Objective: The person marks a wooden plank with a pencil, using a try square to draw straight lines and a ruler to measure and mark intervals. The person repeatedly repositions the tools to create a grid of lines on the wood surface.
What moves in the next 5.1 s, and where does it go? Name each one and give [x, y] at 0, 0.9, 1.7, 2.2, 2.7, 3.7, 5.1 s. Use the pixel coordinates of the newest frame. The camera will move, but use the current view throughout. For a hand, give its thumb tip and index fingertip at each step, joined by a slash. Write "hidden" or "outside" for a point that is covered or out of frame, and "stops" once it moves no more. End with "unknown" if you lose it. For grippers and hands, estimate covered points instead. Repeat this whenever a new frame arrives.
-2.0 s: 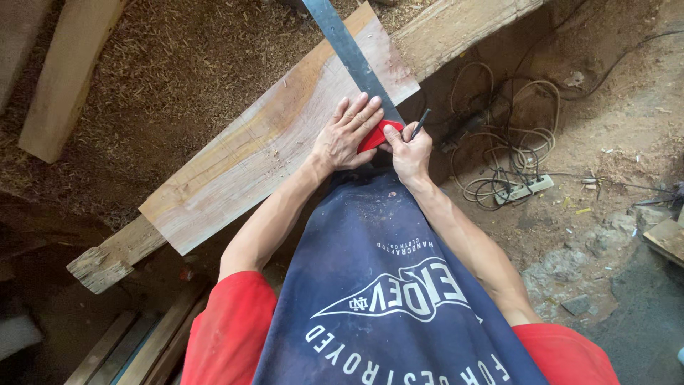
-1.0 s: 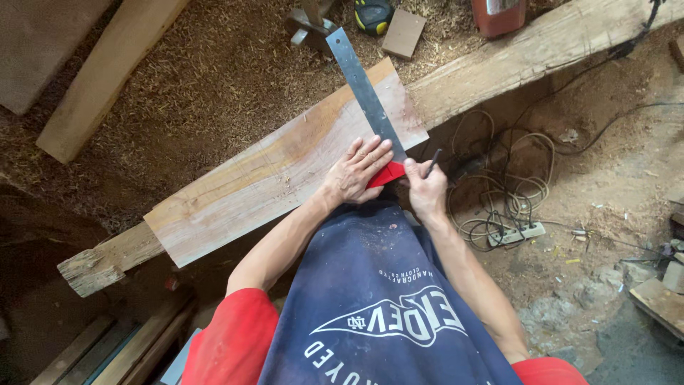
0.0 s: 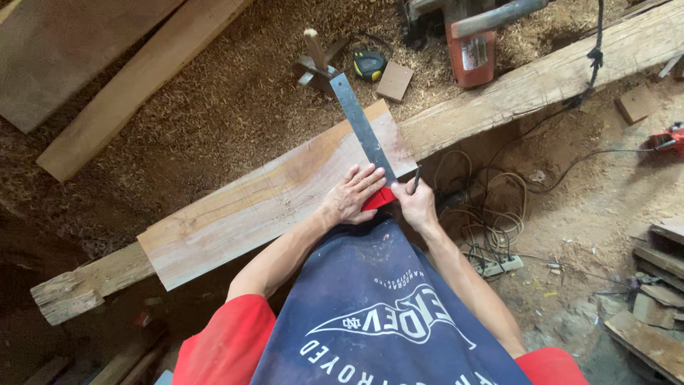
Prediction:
steel try square with red handle: [369, 142] [372, 144] [388, 183] [387, 178] [388, 178] [374, 246] [191, 239]
dark pencil: [415, 182] [418, 186] [453, 241] [433, 212] [418, 191] hidden [178, 187]
left hand: [373, 211]/[383, 178] [374, 210]/[383, 175] [375, 187]/[372, 182] [374, 188]/[371, 182] [375, 187]/[373, 182] [364, 271]/[355, 268] [201, 208]/[184, 208]
right hand: [395, 183]/[405, 192] [410, 183]/[408, 180] [452, 235]/[449, 236] [440, 209]/[432, 207] [429, 192]/[422, 190] [349, 276]/[372, 274] [188, 201]/[181, 186]

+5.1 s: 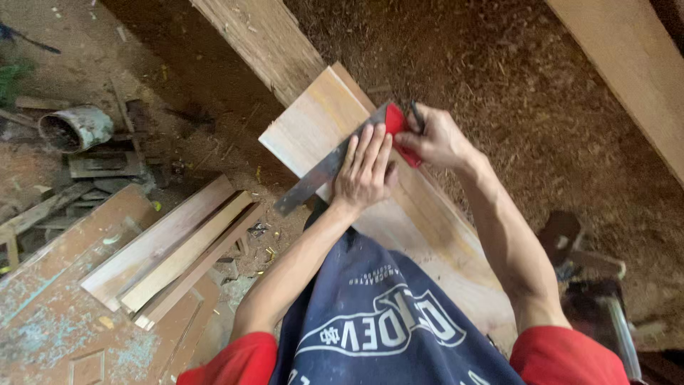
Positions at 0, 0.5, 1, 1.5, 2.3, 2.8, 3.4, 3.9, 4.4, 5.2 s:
steel try square with red handle: [344, 154] [343, 141] [336, 135] [332, 143] [336, 138] [340, 143] [335, 135] [332, 135] stops
dark pencil: [418, 120] [412, 116] [410, 109] [416, 113] [409, 85] [324, 123] [407, 96] stops
left hand: [394, 163]/[386, 133] [393, 160]/[376, 129] [392, 161]/[369, 126] [391, 158]/[368, 123] [391, 156]/[371, 125] [401, 163]/[382, 143] [388, 156]/[370, 124] [388, 156]/[366, 121] stops
right hand: [398, 137]/[423, 131] [389, 132]/[417, 127] [385, 126]/[413, 121] [385, 125]/[415, 123] [407, 88]/[405, 91] [319, 122]/[324, 127] [384, 115]/[401, 106] [383, 120]/[409, 112] stops

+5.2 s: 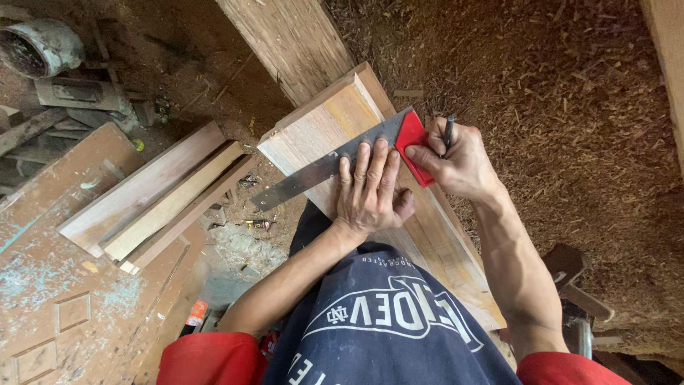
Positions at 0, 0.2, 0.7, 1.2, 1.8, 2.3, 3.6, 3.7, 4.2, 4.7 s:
steel try square with red handle: [346, 154] [347, 152] [348, 150] [351, 143] [340, 146] [347, 150] [330, 129] [330, 129] [331, 127] [340, 120]
dark pencil: [448, 135] [448, 135] [452, 128] [456, 131] [324, 152] [442, 124] [431, 115] [431, 115] [449, 94] [290, 148]
left hand: [407, 188]/[390, 148] [407, 188]/[392, 148] [400, 190]/[376, 154] [391, 208]/[357, 161] [392, 205]/[369, 159] [384, 199]/[356, 166] [420, 166]/[380, 117] [421, 165]/[380, 117] [421, 162]/[381, 114] [406, 196]/[377, 149]
right hand: [409, 150]/[446, 155] [409, 150]/[447, 155] [410, 144]/[441, 151] [422, 133]/[418, 128] [316, 155]/[318, 153] [414, 144]/[422, 139] [393, 120]/[429, 131] [394, 119]/[430, 131] [427, 96]/[434, 112] [279, 159]/[280, 149]

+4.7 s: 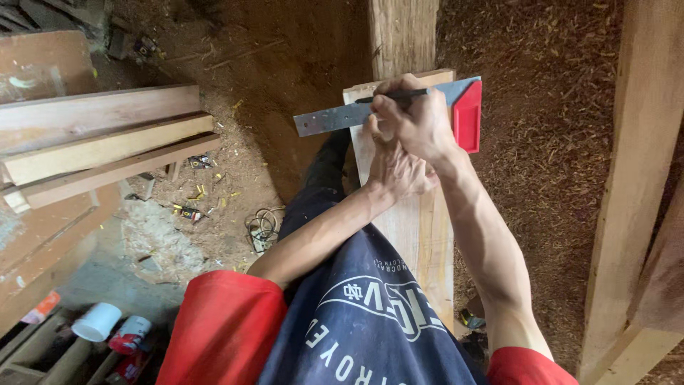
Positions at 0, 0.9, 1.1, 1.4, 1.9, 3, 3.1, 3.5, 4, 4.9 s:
steel try square with red handle: [404, 105] [428, 102] [472, 138] [429, 183] [400, 139] [403, 126] [404, 124] [402, 125] [511, 280] [442, 336]
dark pencil: [393, 96] [511, 138] [483, 218] [393, 208] [451, 190] [451, 174] [436, 152] [442, 117] [508, 291] [442, 335]
wide pale wooden plank: [411, 212] [411, 212] [411, 212] [411, 212] [411, 212] [411, 212] [411, 212] [411, 212] [411, 212] [396, 262]
left hand: [437, 183]/[422, 140] [446, 171]/[442, 132] [444, 226]/[448, 173] [386, 189]/[390, 179] [352, 160]/[349, 155] [360, 151]/[352, 148] [360, 151]/[351, 149] [360, 150]/[352, 148] [397, 287]/[428, 272] [384, 279]/[407, 286]
right hand: [379, 101]/[381, 95] [486, 127]/[507, 137] [446, 186]/[454, 205] [382, 208]/[392, 218] [424, 187]/[430, 200] [456, 166]/[440, 165] [435, 145]/[425, 142] [433, 106]/[432, 110] [494, 269]/[497, 282] [434, 340]/[440, 341]

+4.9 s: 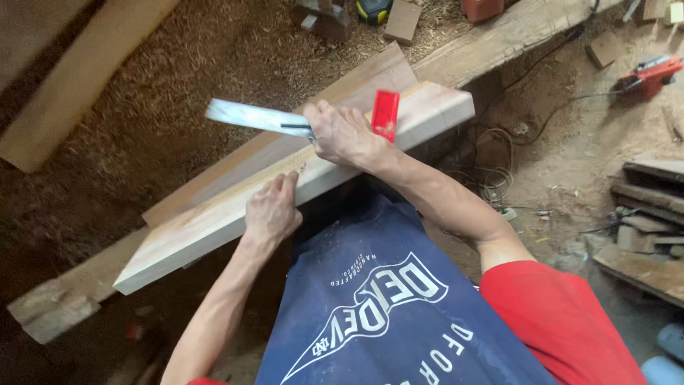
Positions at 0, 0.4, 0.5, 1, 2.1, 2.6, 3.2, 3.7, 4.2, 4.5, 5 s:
steel try square with red handle: [305, 125] [293, 58] [354, 118] [217, 113] [147, 258] [151, 272] [158, 269] [158, 271] [172, 268] [161, 271] [113, 81]
dark pencil: [301, 127] [334, 100] [358, 111] [269, 134] [114, 191] [139, 202] [141, 196] [106, 195] [67, 236] [99, 211] [184, 27]
wide pale wooden plank: [294, 180] [284, 156] [289, 158] [262, 190] [233, 199] [242, 197] [236, 200] [234, 198] [244, 184] [252, 184] [289, 155]
left hand: [283, 207]/[290, 174] [291, 175]/[279, 146] [300, 174]/[286, 143] [313, 201]/[272, 188] [171, 206]/[113, 246] [179, 195]/[127, 232] [177, 195]/[128, 232] [167, 197]/[128, 230] [171, 196]/[136, 223] [161, 199]/[128, 226] [285, 165]/[247, 162]
right hand: [317, 129]/[318, 119] [308, 106]/[333, 112] [334, 100]/[342, 107] [226, 98]/[245, 128] [136, 207]/[127, 198] [156, 221]/[148, 201] [157, 218]/[148, 199] [117, 206]/[117, 201] [68, 245]/[81, 242] [121, 221]/[112, 213] [170, 49]/[179, 29]

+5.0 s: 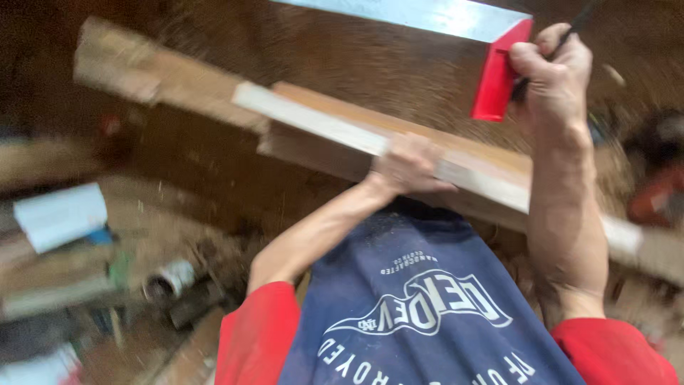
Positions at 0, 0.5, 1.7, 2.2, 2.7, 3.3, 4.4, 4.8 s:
steel try square with red handle: [444, 15] [606, 202] [547, 218] [546, 221] [548, 220] [556, 212] [552, 212] [549, 212]
dark pencil: [552, 51] [617, 278] [518, 275] [544, 298] [573, 304] [613, 220] [617, 196] [576, 294]
left hand: [455, 189]/[429, 157] [463, 145]/[432, 135] [486, 260]/[530, 245] [494, 255]/[531, 246] [493, 258]/[530, 247] [495, 259]/[536, 247] [492, 259]/[532, 246] [489, 255]/[531, 244]
right hand: [516, 47]/[545, 48] [609, 258]/[619, 273] [516, 255]/[517, 269] [562, 293]/[550, 286] [587, 309]/[572, 296] [612, 213]/[612, 209] [616, 195]/[609, 193] [575, 284]/[573, 280]

